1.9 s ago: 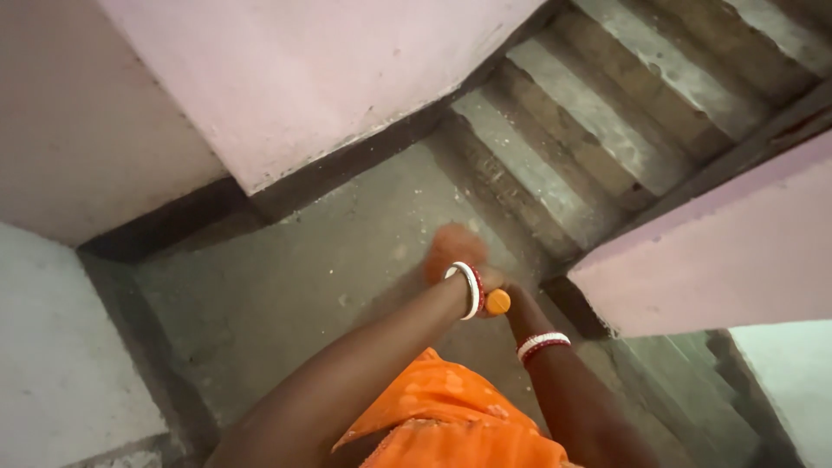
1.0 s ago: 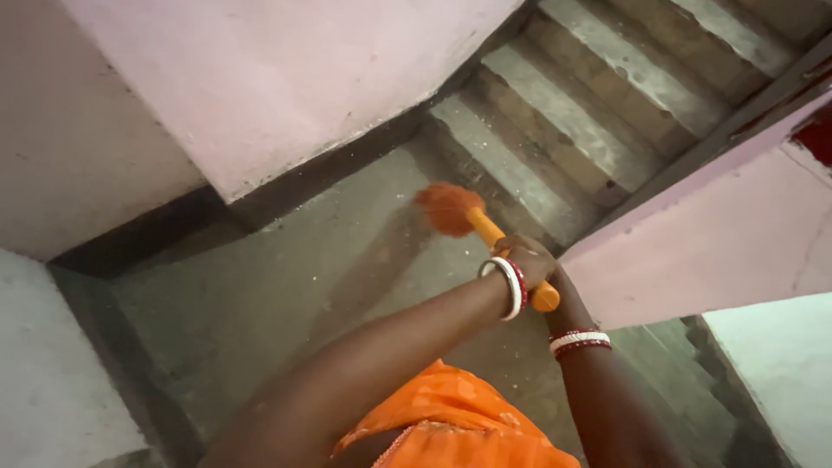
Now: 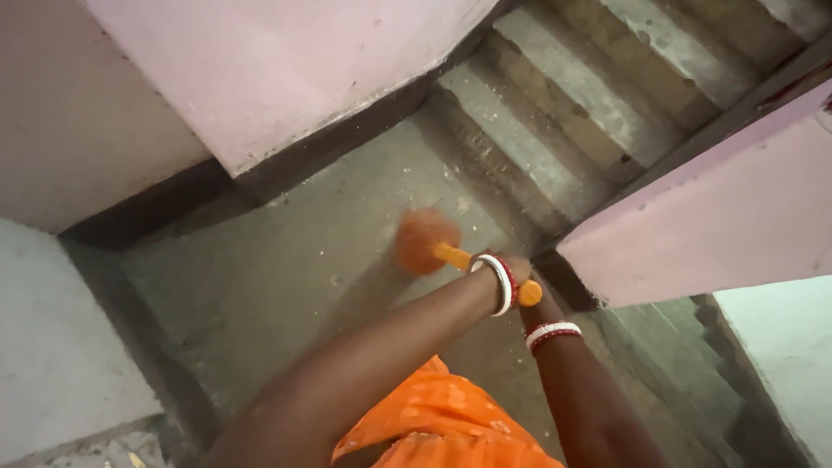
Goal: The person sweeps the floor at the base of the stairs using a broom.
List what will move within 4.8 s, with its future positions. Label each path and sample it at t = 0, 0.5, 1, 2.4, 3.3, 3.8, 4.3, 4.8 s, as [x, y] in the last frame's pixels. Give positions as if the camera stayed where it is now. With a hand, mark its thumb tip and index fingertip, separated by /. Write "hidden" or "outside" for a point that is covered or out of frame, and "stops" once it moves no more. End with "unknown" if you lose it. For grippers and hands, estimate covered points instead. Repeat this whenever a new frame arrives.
orange broom: [445, 254] [471, 215] [539, 251] [515, 227] [480, 261] [463, 228] [543, 235] [514, 267]
left hand: [505, 291]/[510, 286] [544, 294]/[548, 290] [557, 307]/[562, 305] [565, 316]/[566, 312] [501, 318]/[501, 316] [527, 298]/[524, 293] [565, 315]/[567, 310] [532, 322]/[534, 323]
right hand: [483, 269]/[476, 269] [532, 255]/[517, 252] [530, 271]/[517, 271] [552, 282]/[542, 273] [486, 305]/[485, 303] [500, 288]/[497, 286] [546, 291]/[542, 287] [512, 306]/[512, 302]

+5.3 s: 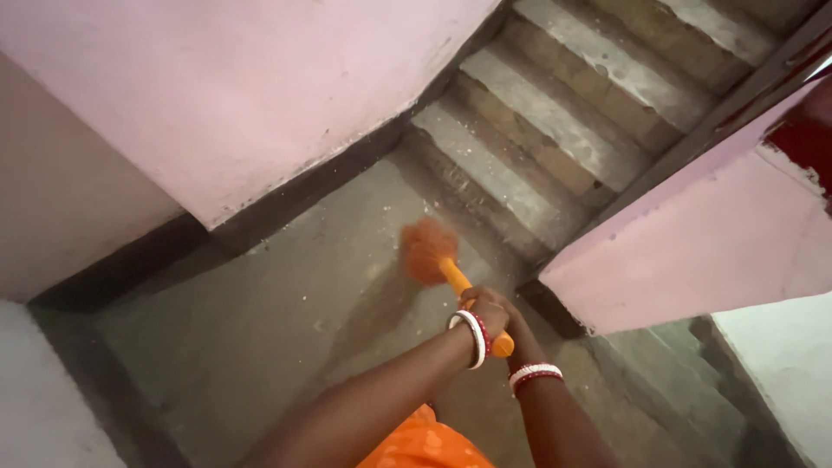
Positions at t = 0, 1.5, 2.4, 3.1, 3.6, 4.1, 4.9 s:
orange broom: [447, 268] [481, 293] [457, 231] [461, 262] [408, 250] [397, 220] [426, 225]
left hand: [500, 319]/[500, 317] [508, 336]/[502, 323] [510, 291]/[508, 286] [482, 271]/[483, 269] [451, 278]/[452, 275] [476, 272]/[476, 269] [463, 254]/[462, 245]
right hand: [474, 319]/[474, 315] [480, 321]/[483, 313] [480, 273]/[480, 261] [462, 282]/[470, 273] [425, 274]/[431, 263] [450, 266]/[460, 252] [435, 251]/[449, 234]

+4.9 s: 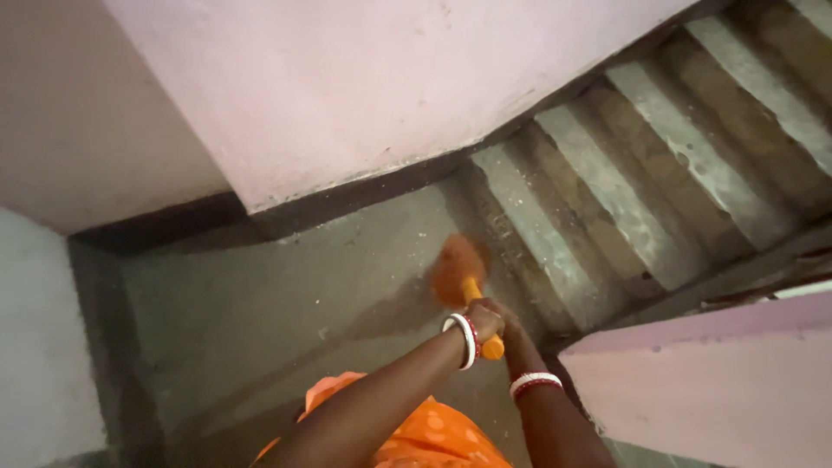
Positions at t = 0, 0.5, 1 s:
orange broom: [469, 287] [422, 275] [426, 256]
left hand: [499, 330]/[500, 319] [463, 311]/[461, 302] [522, 324]/[513, 316]
right hand: [471, 316]/[489, 303] [438, 308]/[444, 295] [495, 335]/[499, 319]

